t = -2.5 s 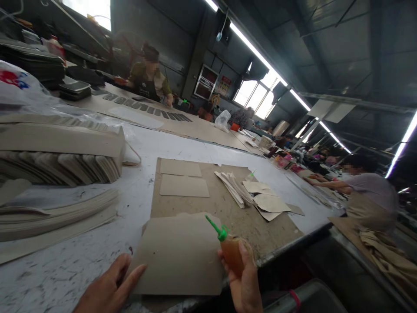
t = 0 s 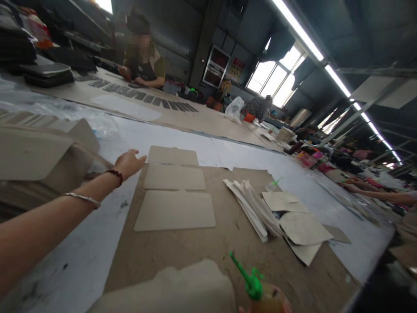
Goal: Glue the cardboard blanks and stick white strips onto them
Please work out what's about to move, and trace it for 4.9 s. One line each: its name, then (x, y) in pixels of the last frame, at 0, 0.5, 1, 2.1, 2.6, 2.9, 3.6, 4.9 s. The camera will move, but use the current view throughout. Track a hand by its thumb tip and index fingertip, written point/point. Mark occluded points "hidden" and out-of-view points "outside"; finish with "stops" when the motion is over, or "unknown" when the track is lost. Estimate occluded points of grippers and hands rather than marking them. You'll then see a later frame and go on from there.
grey cardboard blank: (171, 294) (171, 294) (171, 294) (171, 294) (171, 294) (171, 294) (171, 294) outside

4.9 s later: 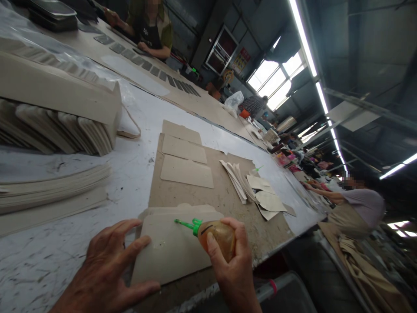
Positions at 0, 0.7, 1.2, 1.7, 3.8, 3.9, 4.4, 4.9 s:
glue bottle with green nozzle: (214, 237) (243, 236) (255, 237) (239, 241) (233, 260) (218, 265) (176, 266) (180, 275)
grey cardboard blank: (177, 244) (175, 247) hidden hidden (33, 167) stops
left hand: (153, 274)/(146, 242) (145, 268)/(142, 240) unknown
right hand: (213, 234)/(220, 224) (240, 232)/(247, 226) (253, 233)/(258, 227) (254, 234)/(250, 231) (240, 253)/(240, 241) (221, 261)/(226, 241) (173, 265)/(186, 242) (176, 273)/(189, 250)

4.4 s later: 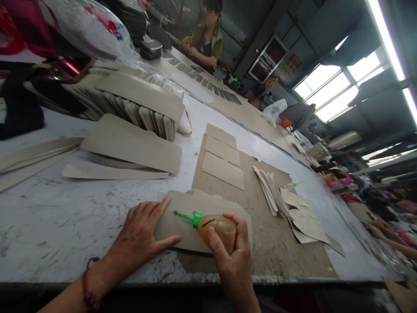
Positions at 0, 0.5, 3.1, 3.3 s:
glue bottle with green nozzle: (215, 231) (219, 237) (277, 267) (258, 254)
grey cardboard blank: (199, 222) (199, 222) (190, 230) (194, 231)
left hand: (177, 235)/(169, 198) (177, 235)/(167, 199) (167, 228)/(163, 201) (174, 225)/(166, 203)
right hand: (214, 228)/(223, 218) (217, 233)/(226, 223) (283, 261)/(285, 256) (261, 248)/(266, 242)

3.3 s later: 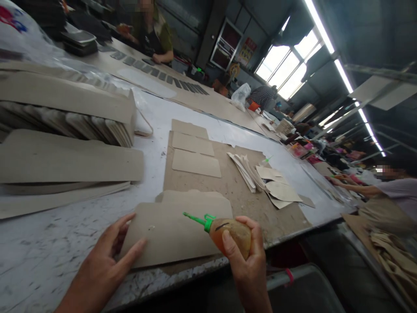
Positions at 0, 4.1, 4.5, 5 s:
glue bottle with green nozzle: (228, 235) (218, 230) (212, 223) (217, 226)
grey cardboard blank: (173, 233) (26, 239) stops
left hand: (142, 235)/(133, 216) (101, 246)/(95, 228) (163, 232)/(152, 226) (166, 233)/(162, 213)
right hand: (229, 229)/(236, 221) (218, 224)/(228, 216) (210, 218)/(220, 210) (214, 222)/(223, 214)

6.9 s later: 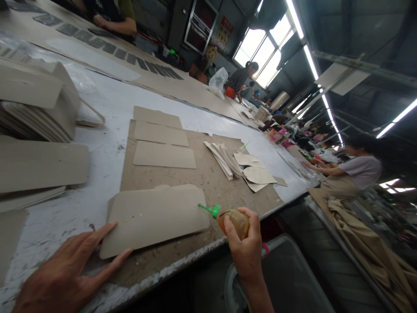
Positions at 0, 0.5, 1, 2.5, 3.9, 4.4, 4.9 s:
glue bottle with green nozzle: (231, 222) (232, 230) (161, 217) (225, 207) (224, 219) (207, 211) (209, 209)
right hand: (228, 218)/(238, 212) (233, 225)/(240, 219) (155, 216)/(169, 202) (222, 201)/(230, 196) (231, 207)/(234, 206) (204, 207)/(213, 198) (205, 206)/(214, 198)

